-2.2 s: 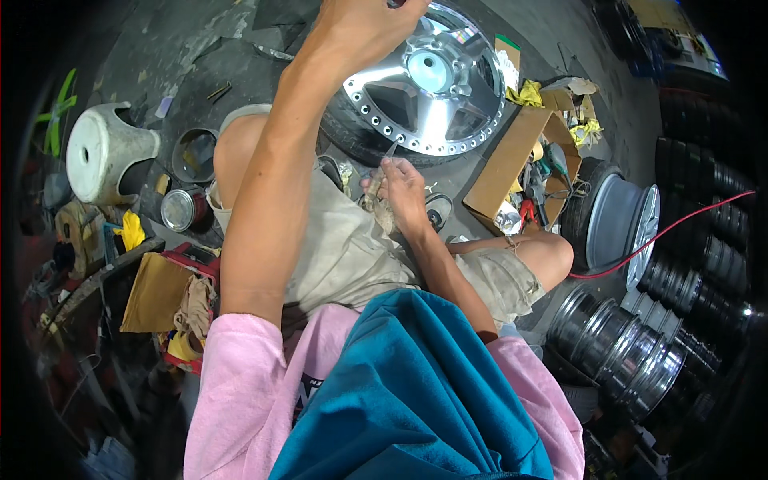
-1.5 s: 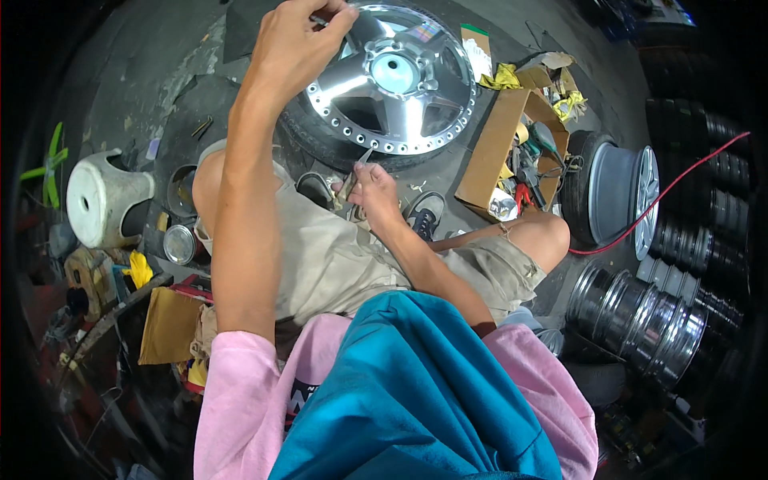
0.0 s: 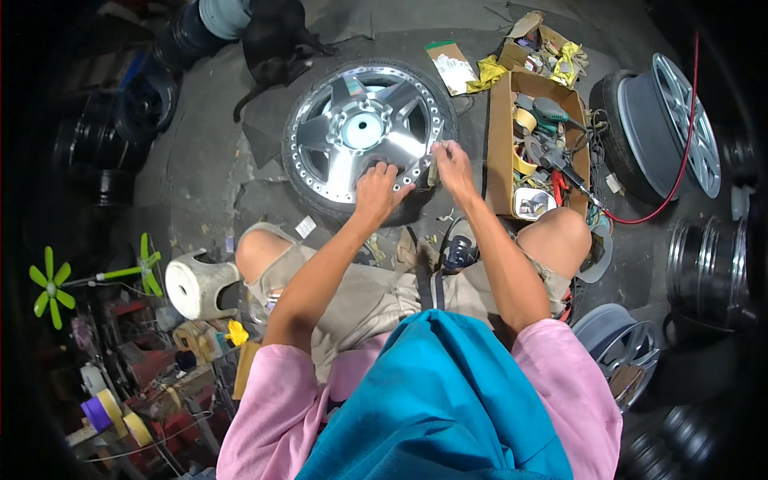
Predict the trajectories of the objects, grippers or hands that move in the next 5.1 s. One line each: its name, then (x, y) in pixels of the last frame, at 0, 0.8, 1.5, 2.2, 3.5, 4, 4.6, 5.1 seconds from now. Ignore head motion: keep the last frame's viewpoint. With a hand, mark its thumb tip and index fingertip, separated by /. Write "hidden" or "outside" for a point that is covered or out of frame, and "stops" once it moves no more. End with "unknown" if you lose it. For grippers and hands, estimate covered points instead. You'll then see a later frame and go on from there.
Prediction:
small metal scraper blade: (432, 169) (429, 190) (419, 201) (446, 187) (435, 179) (434, 181) (418, 171) (446, 150)
left hand: (408, 189)/(392, 178) (420, 232)/(417, 217) (398, 223)/(404, 219) (395, 203)/(395, 204) (380, 192)/(379, 194) (374, 154)/(368, 156) (348, 142)/(343, 146) (337, 142)/(332, 145)
right hand: (434, 146)/(436, 153) (432, 196)/(436, 193) (415, 196)/(411, 201) (440, 188)/(440, 179) (443, 182)/(437, 172) (436, 186)/(432, 176) (431, 169)/(422, 162) (397, 170)/(402, 170)

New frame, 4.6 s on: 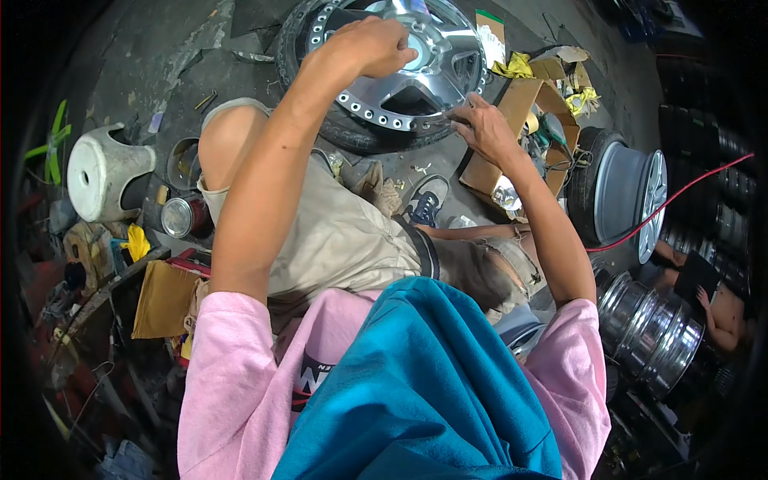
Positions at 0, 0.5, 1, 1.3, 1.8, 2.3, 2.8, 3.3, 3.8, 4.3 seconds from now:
chrome five-spoke wheel face: (402, 54) (402, 54) (402, 54) (402, 54) (395, 57) (384, 58) (429, 44) (445, 78) (452, 86) (449, 84)
small metal scraper blade: (442, 119) (476, 114) (506, 112) (521, 111) hidden hidden hidden hidden hidden hidden
left hand: (411, 55)/(393, 54) (404, 49)/(386, 46) (379, 53)/(362, 53) (386, 24)/(367, 24) (299, 2)/(286, 22) (310, 10)/(283, 21) outside outside (442, 27)/outside (440, 45)/(449, 20)
right hand: (457, 124)/(451, 113) (427, 108)/(430, 110) (491, 120)/(495, 106) (510, 113)/(519, 110) (486, 77)/(486, 78) (451, 57)/(451, 76) (500, 82)/(496, 96) (502, 125)/(496, 130) (493, 126)/(488, 126) (480, 131)/(485, 129)

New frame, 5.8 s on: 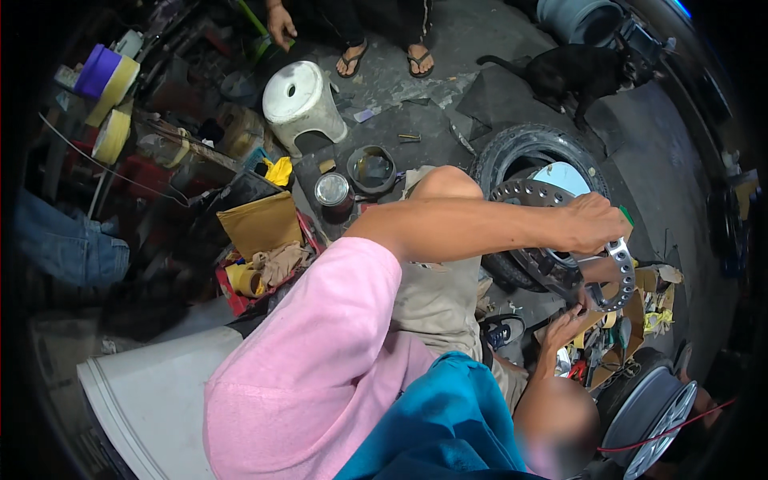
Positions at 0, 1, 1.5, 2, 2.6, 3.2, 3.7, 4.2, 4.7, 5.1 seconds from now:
chrome five-spoke wheel face: (566, 254) (589, 253) (568, 252) (566, 259) (564, 260) (566, 257) (568, 253) (571, 254) (572, 262) (588, 257)
left hand: (601, 240)/(610, 234) (601, 257)/(615, 241) (600, 247)/(602, 239) (583, 258)/(597, 243) (579, 262)/(594, 247) (587, 259)/(594, 247) (594, 250)/(600, 238) (594, 251)/(602, 239) (592, 249)/(603, 236) (588, 236)/(598, 224)
right hand: (582, 305)/(587, 295) (326, 187)/(279, 158) (671, 213)/(667, 199) (641, 312)/(637, 312) (637, 308)/(633, 308) (645, 307)/(642, 309) (635, 292)/(641, 294) (640, 294)/(641, 297) (640, 301)/(639, 308) (615, 295)/(642, 290)

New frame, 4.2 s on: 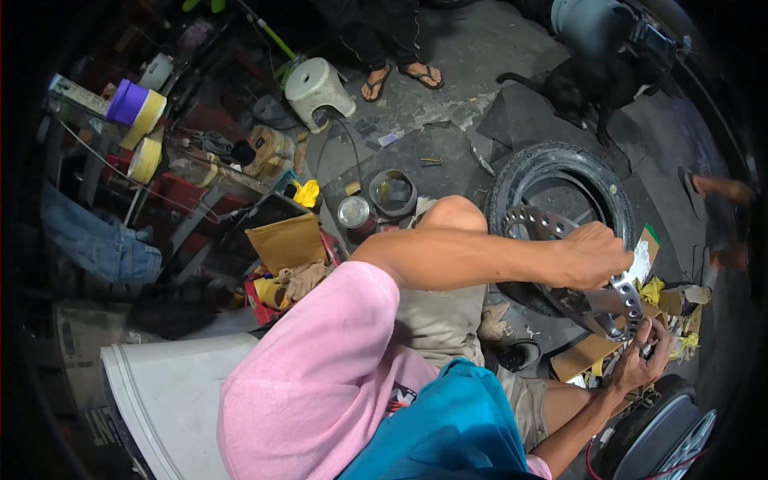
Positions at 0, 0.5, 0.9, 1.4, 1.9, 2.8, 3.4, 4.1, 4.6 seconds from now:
chrome five-spoke wheel face: (576, 276) (576, 285) (593, 279) (587, 286) (554, 326) (554, 326) (529, 309) (530, 309) (546, 317)
left hand: (601, 273)/(609, 259) (598, 270)/(610, 256) (592, 257)/(603, 243) (582, 267)/(591, 250) (560, 310)/(568, 294) (538, 308)/(550, 296) (530, 301)/(557, 275) (365, 109)/(376, 110) outside
right hand: (649, 318)/(652, 321) (651, 326)/(650, 333) (623, 320)/(653, 314) (620, 323)/(639, 313) (605, 363)/(624, 354) (565, 350)/(587, 340) (560, 327)/(576, 319) (563, 327)/(577, 319) (561, 330)/(575, 326)

